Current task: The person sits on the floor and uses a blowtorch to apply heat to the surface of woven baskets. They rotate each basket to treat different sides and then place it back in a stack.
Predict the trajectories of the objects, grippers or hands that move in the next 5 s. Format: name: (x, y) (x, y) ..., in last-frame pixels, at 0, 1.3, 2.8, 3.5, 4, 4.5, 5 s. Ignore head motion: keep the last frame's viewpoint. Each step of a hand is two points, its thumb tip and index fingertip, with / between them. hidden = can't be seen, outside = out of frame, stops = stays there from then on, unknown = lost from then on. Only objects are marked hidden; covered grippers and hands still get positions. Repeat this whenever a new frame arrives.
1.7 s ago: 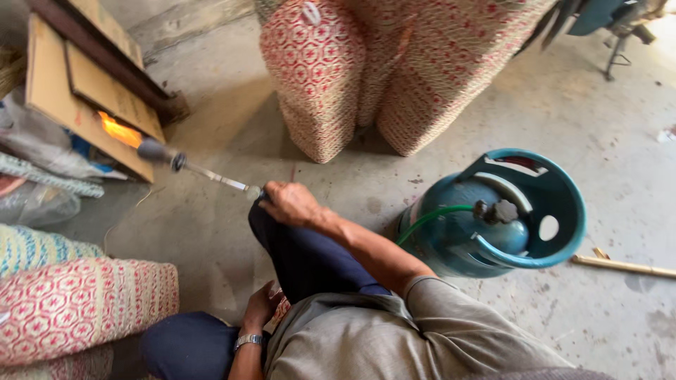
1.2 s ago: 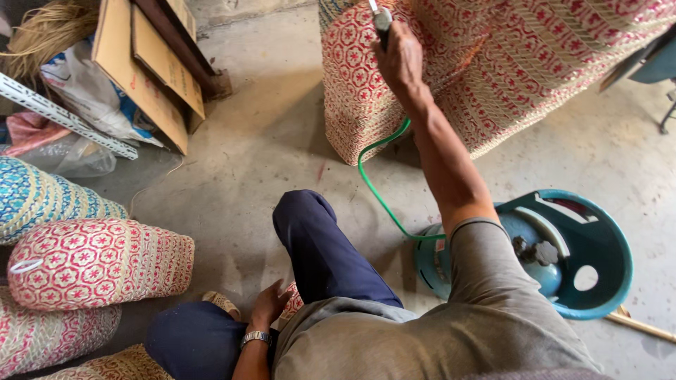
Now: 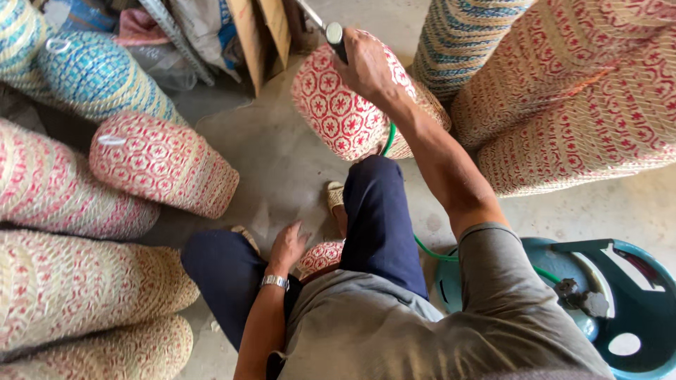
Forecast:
gas blowtorch: (325, 26) (361, 64) (278, 214) (292, 181) (282, 175) (273, 187) (291, 182)
red patterned woven basket: (346, 97) (208, 222) (90, 200) (106, 214) (139, 224) (141, 225) (131, 211)
red patterned woven basket: hidden (320, 151) (320, 254) stops
stack of red woven baskets: (407, 116) (322, 189) stops
left hand: (309, 233)/(301, 217) (173, 257)/(174, 235) (42, 281)/(49, 242) (16, 284)/(42, 263) (32, 258)/(63, 263) (55, 251)/(78, 263) (44, 253)/(75, 259)
right hand: (335, 53)/(347, 46) (350, 98)/(362, 98) (332, 238)/(343, 221) (345, 209)/(368, 217) (341, 201)/(363, 207) (339, 206)/(349, 204) (346, 205)/(365, 209)

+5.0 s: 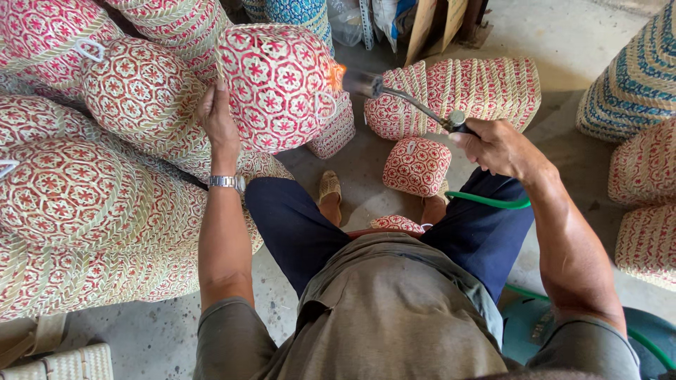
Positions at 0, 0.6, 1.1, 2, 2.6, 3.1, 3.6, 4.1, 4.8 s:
gas blowtorch: (414, 102) (403, 119) (391, 110) (389, 126) (423, 87) (414, 73) (410, 92) (414, 49) (439, 44)
red patterned woven basket: (277, 87) (276, 82) (278, 84) (258, 83) (269, 73) (296, 82) (240, 50) (272, 61) (301, 67)
left hand: (219, 83)/(231, 100) (225, 96)/(232, 81) (239, 92)/(253, 90) (227, 113)/(235, 93) (215, 98)/(219, 82) (276, 96)/(278, 88) (279, 106)/(279, 94) (298, 131)/(302, 119) (334, 129)/(336, 116)
right hand: (454, 139)/(467, 152) (438, 152)/(454, 160) (437, 142)/(449, 148) (425, 161)/(440, 159) (459, 125)/(468, 147) (452, 115)/(467, 125) (450, 130)/(466, 135) (443, 88)/(459, 95) (425, 110)/(441, 125)

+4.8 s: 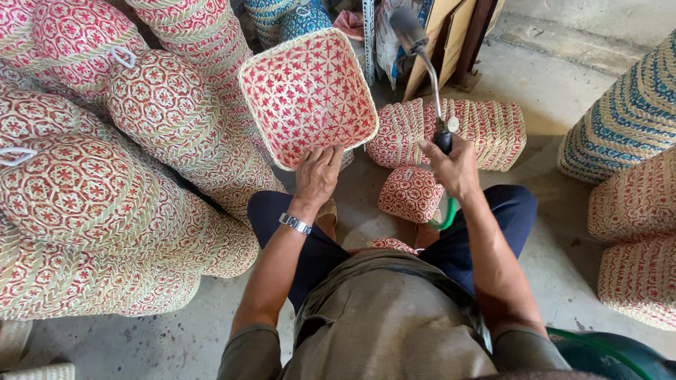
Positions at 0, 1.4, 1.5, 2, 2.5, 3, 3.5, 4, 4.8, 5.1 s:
gas blowtorch: (433, 84) (373, 142) (361, 160) (343, 170) (354, 158) (371, 150) (359, 153) (386, 127) (382, 119) (361, 125)
red patterned woven basket: (308, 98) (345, 139) (342, 134) (272, 126) (267, 122) (270, 118) (297, 125) (306, 111) (324, 126) (336, 124)
left hand: (335, 155)/(338, 144) (311, 171)/(316, 166) (310, 172)/(310, 164) (261, 172)/(253, 164) (257, 169)/(251, 161) (265, 167)/(257, 160) (288, 168)/(283, 163) (280, 148)/(272, 147) (283, 135)/(280, 138) (290, 134)/(298, 136)
right hand: (421, 141)/(434, 155) (407, 172)/(412, 168) (393, 185)/(399, 176) (377, 193)/(381, 181) (384, 191)/(388, 179) (398, 184)/(405, 170) (385, 180)/(395, 171) (408, 162)/(421, 161) (406, 158)/(416, 161) (382, 163)/(388, 157)

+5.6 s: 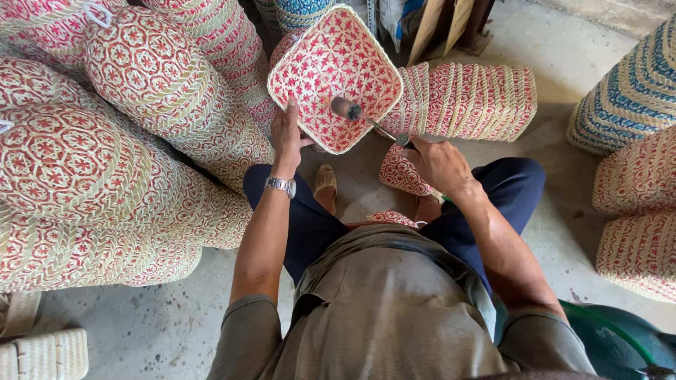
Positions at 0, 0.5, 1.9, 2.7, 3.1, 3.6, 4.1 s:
gas blowtorch: (378, 127) (378, 100) (426, 117) (424, 113) (471, 63) (471, 38) (445, 28)
red patterned woven basket: (335, 79) (342, 104) (313, 106) (282, 69) (285, 55) (299, 36) (307, 43)
left hand: (290, 100)/(295, 103) (294, 119)/(295, 123) (291, 63)/(287, 44) (229, 102)/(237, 87) (245, 93)/(255, 77) (269, 63)/(279, 51) (283, 68)/(283, 68)
right hand: (404, 150)/(412, 144) (405, 142)/(410, 134) (458, 150)/(465, 169) (459, 138)/(470, 160) (487, 99)/(484, 119) (483, 74)/(476, 90) (456, 56)/(453, 74)

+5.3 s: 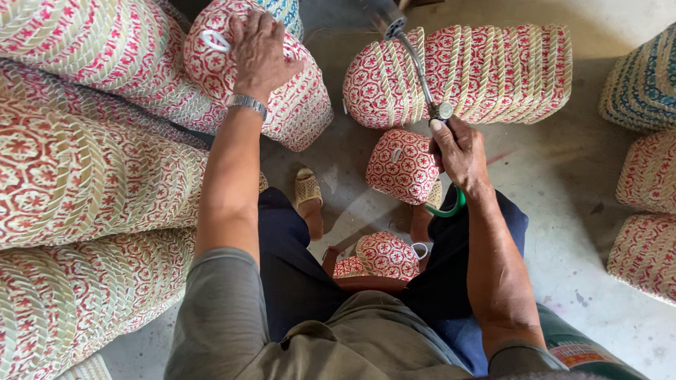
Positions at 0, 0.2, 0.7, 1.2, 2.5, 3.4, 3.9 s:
gas blowtorch: (421, 77) (426, 84) (443, 89) (436, 86) (413, 164) (380, 259) (390, 249)
red patterned woven basket: (235, 51) (238, 54) (239, 63) stops
red patterned woven basket: (402, 166) (402, 166) (390, 160) (389, 165) (311, 109) (245, 69) (231, 58)
left hand: (304, 63)/(277, 16) (300, 66)/(280, 23) (396, 156)/(384, 138) (390, 158)/(382, 164) (254, 180)/(259, 185) (196, 185)/(210, 175) (190, 176)/(212, 155)
right hand: (435, 121)/(433, 138) (438, 121)/(438, 140) (436, 115)/(441, 124) (427, 124)/(441, 120) (451, 226)/(467, 226) (430, 322)/(443, 298) (433, 310)/(451, 293)

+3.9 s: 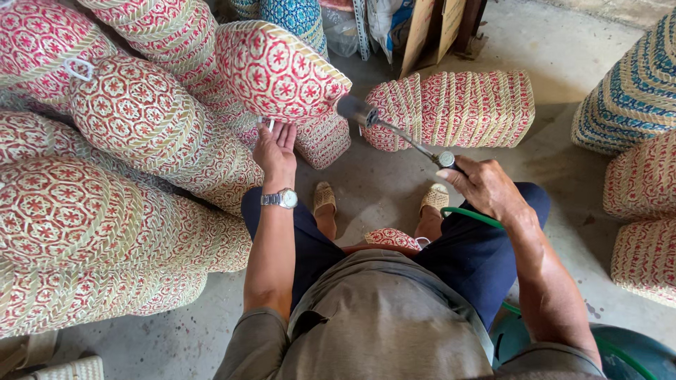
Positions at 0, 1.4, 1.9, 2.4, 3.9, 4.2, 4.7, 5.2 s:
gas blowtorch: (407, 138) (446, 120) (440, 124) (436, 118) (409, 136) (406, 108) (394, 112) (438, 79)
red patterned woven basket: (281, 72) (299, 144) (307, 142) (305, 126) (282, 88) (291, 105) (316, 123) (323, 127)
left hand: (257, 125)/(270, 119) (248, 90)/(255, 104) (252, 87)/(250, 96) (246, 88)/(243, 101) (231, 119)/(238, 122) (242, 121)/(251, 129) (285, 135)/(291, 129) (318, 149)/(324, 145)
right hand: (441, 175)/(453, 171) (486, 142)/(473, 158) (475, 146)/(473, 163) (466, 144)/(482, 165) (450, 174)/(457, 174) (444, 143)/(457, 157) (432, 147)/(446, 157) (428, 138)/(439, 153)

